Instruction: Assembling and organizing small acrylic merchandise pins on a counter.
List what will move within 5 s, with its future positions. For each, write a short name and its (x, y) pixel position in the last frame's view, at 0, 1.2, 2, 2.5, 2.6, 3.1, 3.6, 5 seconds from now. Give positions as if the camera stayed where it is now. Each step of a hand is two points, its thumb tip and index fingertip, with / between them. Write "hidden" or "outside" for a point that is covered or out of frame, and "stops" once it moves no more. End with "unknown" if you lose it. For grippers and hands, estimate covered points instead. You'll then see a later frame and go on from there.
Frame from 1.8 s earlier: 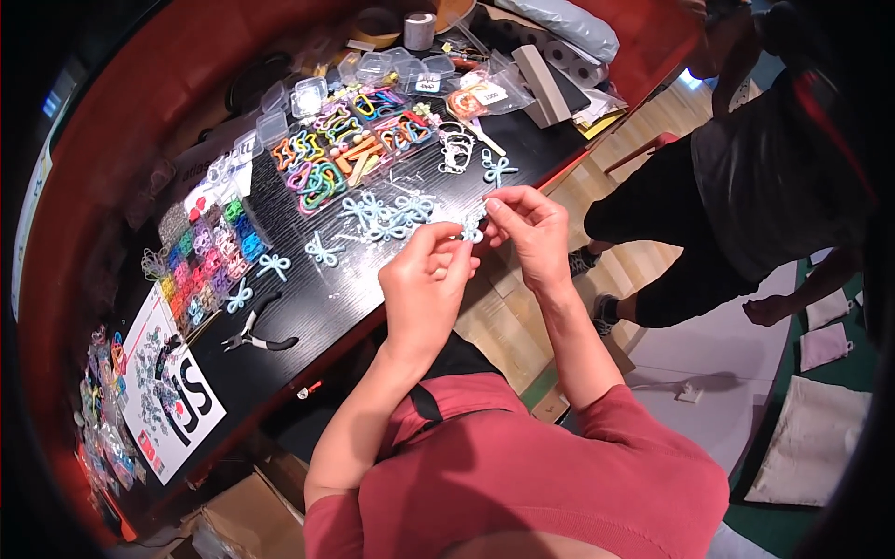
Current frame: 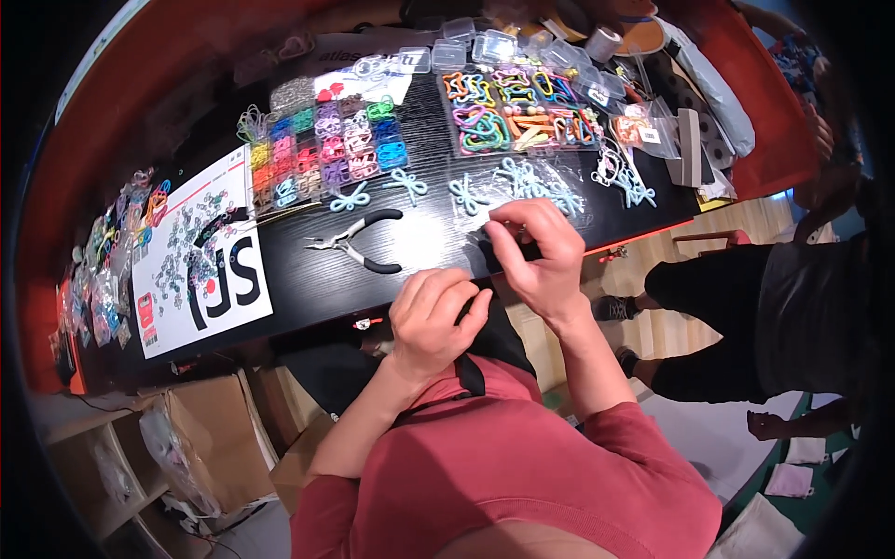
black-handled pliers: (350, 243) (309, 263) stops
left hand: (479, 292)/(471, 290) (334, 300)/(326, 292) (278, 187)/(269, 184) (272, 175)/(268, 172) (294, 180)/(294, 177) (327, 207)/(323, 198) (267, 184)/(267, 176) (236, 252)/(238, 270)
right hand: (500, 222)/(505, 218) (358, 253)/(350, 238) (353, 253)/(361, 249) (360, 256)/(363, 249) (377, 247)/(376, 239) (406, 235)/(403, 229) (404, 239)/(402, 230) (409, 231)/(409, 225)

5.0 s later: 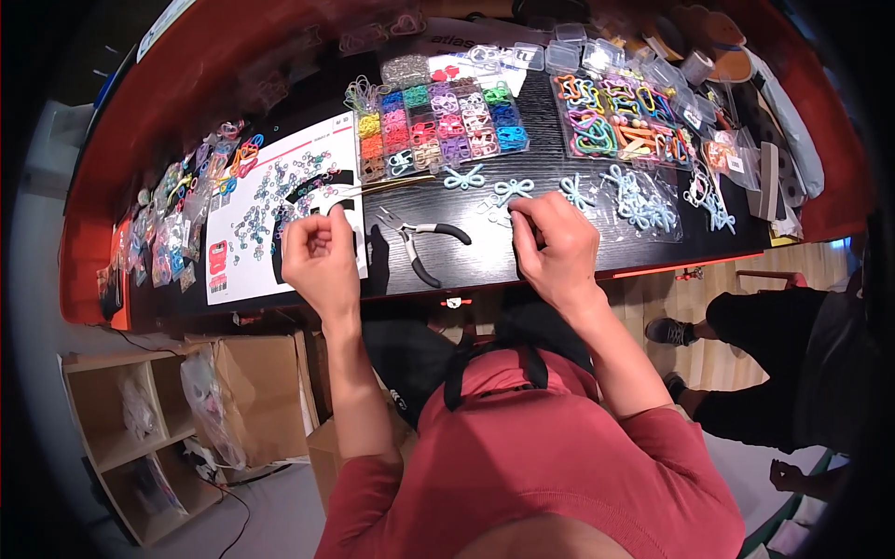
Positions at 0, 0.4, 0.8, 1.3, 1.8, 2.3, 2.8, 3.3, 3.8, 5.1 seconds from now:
left hand: (340, 209)/(338, 226) (323, 242)/(332, 261) (340, 249)/(344, 262) (343, 250)/(348, 266) (350, 245)/(353, 260) (349, 246)/(352, 263) (347, 249)/(348, 266) (336, 243)/(344, 262) (338, 241)/(344, 258) (432, 237)/(424, 240)
right hand: (520, 218)/(522, 212) (521, 222)/(524, 216) (504, 97)/(499, 94) (485, 96)/(479, 95) (488, 98)/(486, 92) (492, 99)/(488, 96) (488, 102)/(483, 98) (483, 97)/(483, 91) (476, 87)/(490, 91) (525, 205)/(529, 199)

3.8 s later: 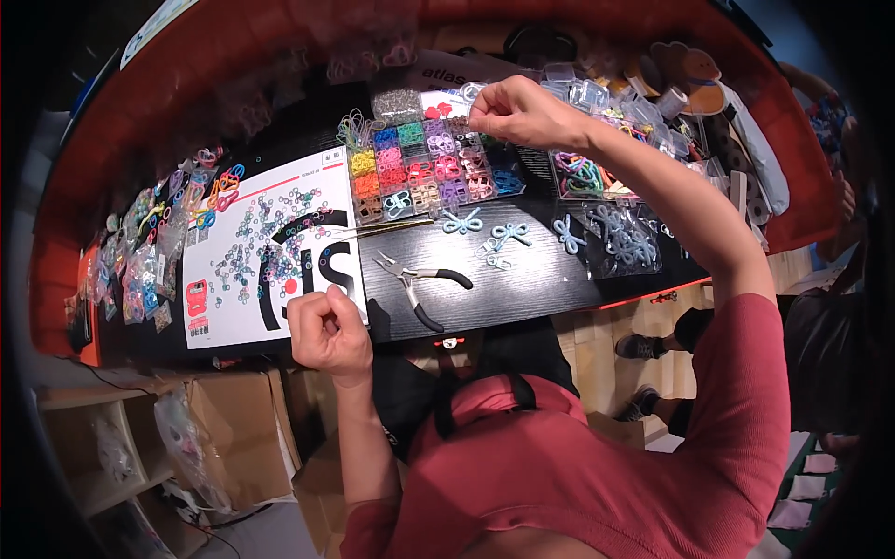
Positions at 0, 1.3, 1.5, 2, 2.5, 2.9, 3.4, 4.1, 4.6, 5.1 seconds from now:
clear plastic bag of light blue bows: (615, 240) (615, 240) (615, 240) (583, 240) (558, 234) (562, 241) (601, 241) (611, 210) (641, 229) (637, 250)
left hand: (332, 285)/(339, 303) (428, 279)/(422, 283) (437, 285)/(430, 289) (503, 246)/(482, 224) (499, 229)/(490, 221) (508, 220)/(498, 220) (548, 197)/(545, 197) (582, 138)/(577, 133) (637, 179)/(609, 140) (623, 219)/(622, 217)
right hand: (470, 127)/(482, 131) (521, 247)/(525, 241) (491, 216)/(496, 211) (500, 162)/(477, 177) outside (572, 197)/(567, 182) (606, 230)/(615, 211) (633, 162)/(632, 148) (661, 200)/(673, 192) (655, 217)/(650, 209)

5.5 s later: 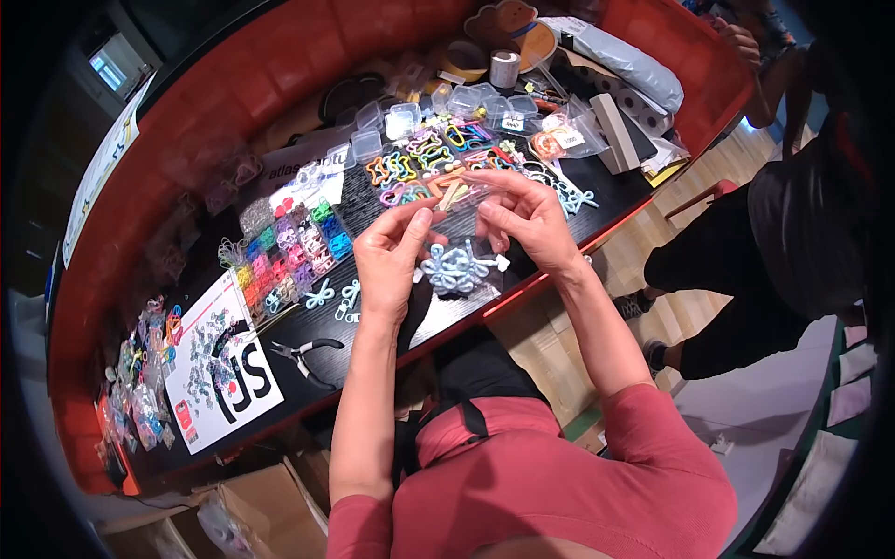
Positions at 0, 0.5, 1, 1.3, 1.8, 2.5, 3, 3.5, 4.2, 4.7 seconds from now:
clear plastic bag of light blue bows: (459, 257) (469, 246) (469, 252) (464, 260) (443, 274) (424, 116) (416, 130) stops
left hand: (426, 212)/(432, 203) (438, 227)/(435, 204) (450, 238)/(436, 222) (430, 252)/(431, 250) (397, 242)/(402, 251) (332, 320)/(332, 305) (323, 334)/(335, 347) (336, 336)/(328, 338) (346, 316)/(338, 302) (341, 304)/(333, 300)
right hand: (482, 207)/(465, 184) (501, 202)/(489, 216) (479, 229)/(473, 226) (479, 223)/(466, 232) (459, 247)/(449, 246) (447, 120)/(450, 116) (468, 231)/(468, 256) (436, 251)/(434, 242) (390, 288)/(388, 275) (375, 298)/(373, 291)

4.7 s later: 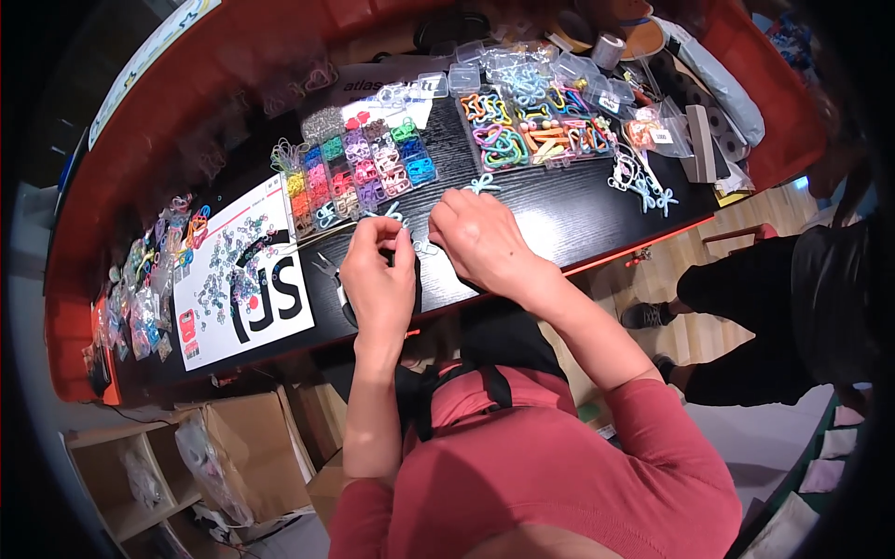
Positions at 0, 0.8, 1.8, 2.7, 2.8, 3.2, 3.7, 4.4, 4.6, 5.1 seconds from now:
small light blue clasp: (409, 233) (410, 236) (393, 254) (410, 265) (410, 264) (410, 264) (368, 238) (319, 209) hidden hidden
small light blue clasp: (429, 249) (429, 249) (429, 249) (429, 249) (429, 249) (429, 249) (429, 249) (429, 249) (429, 249) (390, 249)
left hand: (403, 234)/(396, 228) (423, 234)/(416, 222) (407, 242)/(400, 238) (404, 254)/(404, 248) (404, 257)/(403, 248) (405, 259)/(404, 251) (354, 259)/(356, 256) (324, 268)/(317, 264) (323, 268)/(317, 263) (355, 270)/(355, 264)
right hand: (441, 235)/(443, 228) (423, 220)/(426, 227) (417, 241)/(420, 235) (419, 252)/(421, 247) (419, 253)/(423, 248) (421, 256)/(422, 250) (424, 223)/(420, 206) (341, 203)/(328, 197) (407, 226)/(403, 213) (395, 242)/(387, 239)

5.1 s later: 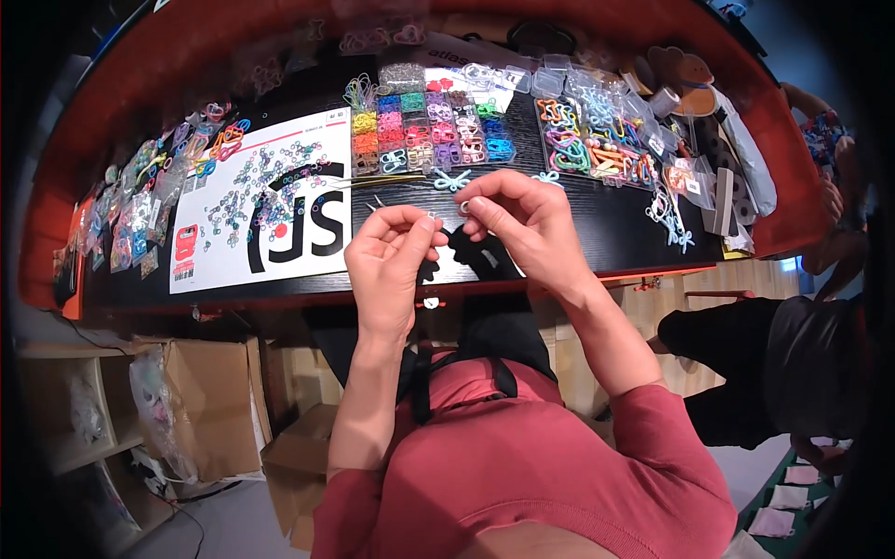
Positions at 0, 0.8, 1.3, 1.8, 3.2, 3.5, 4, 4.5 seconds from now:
light blue acrylic bow: (450, 180) (450, 180) (452, 186) (446, 194) (465, 206) (482, 227) (482, 208) (475, 205)
small light blue clasp: (467, 208) (523, 200) hidden hidden hidden hidden hidden hidden
left hand: (425, 218)/(424, 214) (369, 216)/(366, 211) (383, 217)/(379, 210) (418, 218)/(417, 215) (451, 228)/(450, 217) (468, 215)/(468, 200) (498, 220)/(491, 177) (494, 216)/(482, 191)
right hand: (476, 202)/(466, 198) (529, 203)/(526, 192) (473, 202)/(468, 186) (458, 226)/(466, 200) (482, 232)/(489, 218) (499, 219)/(510, 205) (505, 205)/(509, 201) (500, 200)/(505, 202)

